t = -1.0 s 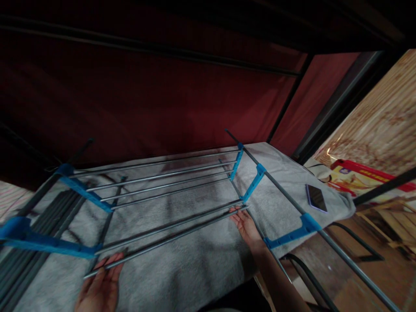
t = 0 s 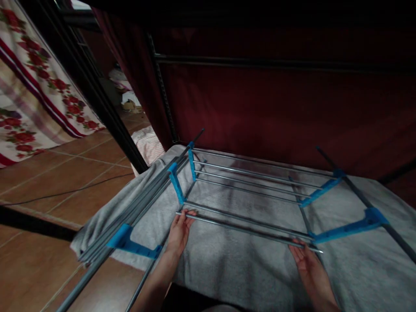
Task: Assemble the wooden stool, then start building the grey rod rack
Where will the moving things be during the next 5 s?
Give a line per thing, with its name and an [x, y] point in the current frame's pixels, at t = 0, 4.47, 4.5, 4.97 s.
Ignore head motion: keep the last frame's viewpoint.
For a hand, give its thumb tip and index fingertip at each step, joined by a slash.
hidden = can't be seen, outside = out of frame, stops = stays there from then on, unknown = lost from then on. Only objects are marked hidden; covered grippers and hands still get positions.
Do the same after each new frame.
grey metal rod: [239, 229] [242, 220] [242, 220] [244, 218]
left hand: [186, 213]/[187, 211] [188, 199]/[188, 197] stops

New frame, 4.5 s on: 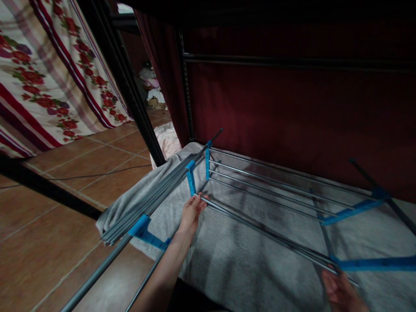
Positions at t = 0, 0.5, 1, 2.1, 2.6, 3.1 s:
grey metal rod: [255, 228] [257, 225] [258, 224] [253, 216] stops

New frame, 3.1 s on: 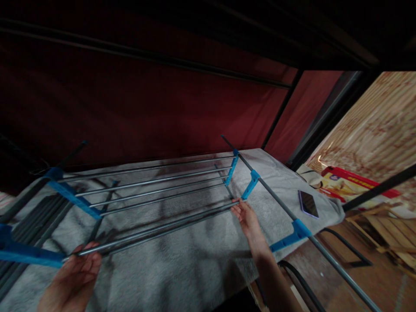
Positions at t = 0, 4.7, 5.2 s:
grey metal rod: [168, 226] [172, 214] [180, 210]
left hand: [87, 260]/[83, 251] [39, 262]/[42, 249] [25, 262]/[31, 247]

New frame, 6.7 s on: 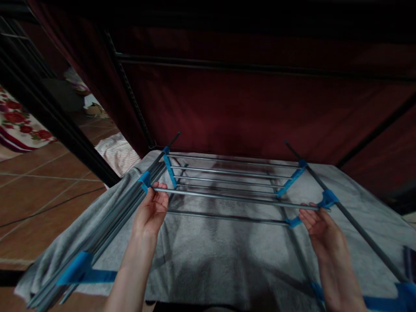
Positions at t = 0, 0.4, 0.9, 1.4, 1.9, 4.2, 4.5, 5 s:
grey metal rod: [231, 198] [226, 200] [226, 204] [229, 211] [227, 215] [220, 216] [222, 215] [224, 212]
left hand: [152, 190]/[157, 184] [155, 194]/[159, 188] [160, 200]/[163, 195] [164, 207]/[167, 201] [165, 209]/[167, 204] unknown
right hand: [319, 211]/[314, 209] [313, 212]/[309, 212] [307, 214]/[304, 215] [301, 220]/[298, 218] [296, 223]/[295, 223] [293, 219]/[289, 218] [293, 216]/[290, 217] [301, 210]/[296, 209]

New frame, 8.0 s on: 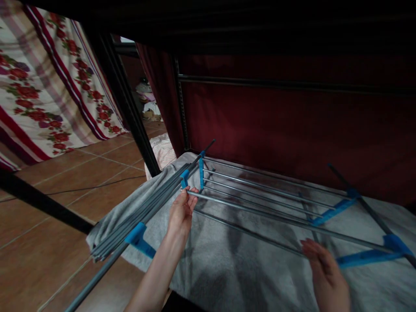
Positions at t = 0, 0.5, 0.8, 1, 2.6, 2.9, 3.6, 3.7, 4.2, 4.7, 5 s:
right hand: [309, 255]/[310, 244] [269, 220]/[266, 213] [272, 216]/[265, 211] [271, 216]/[266, 211] [204, 198]/[197, 188] [191, 188]/[186, 179] [189, 184]/[186, 180] [189, 185]/[187, 181] [190, 184]/[187, 180] [197, 190]/[197, 181] [220, 198]/[219, 193]

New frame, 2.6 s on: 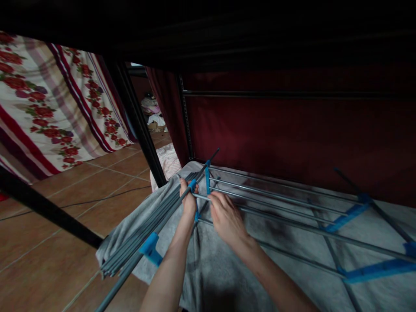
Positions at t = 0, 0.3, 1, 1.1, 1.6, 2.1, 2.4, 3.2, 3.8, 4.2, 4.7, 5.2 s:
grey metal rod: [278, 219] [277, 220] [275, 217] [275, 217] [274, 216] [277, 218] [280, 218] [277, 217] [279, 216] [279, 216] [277, 216] [270, 212]
right hand: [215, 207]/[207, 197] [201, 198]/[195, 189] [199, 194]/[195, 190] [199, 194]/[196, 191] [200, 194]/[196, 189] [207, 200]/[206, 191] [230, 207]/[228, 202] [231, 206]/[229, 206] [232, 209]/[229, 198] [268, 221]/[266, 211] [277, 221]/[274, 214] [277, 220]/[274, 214]

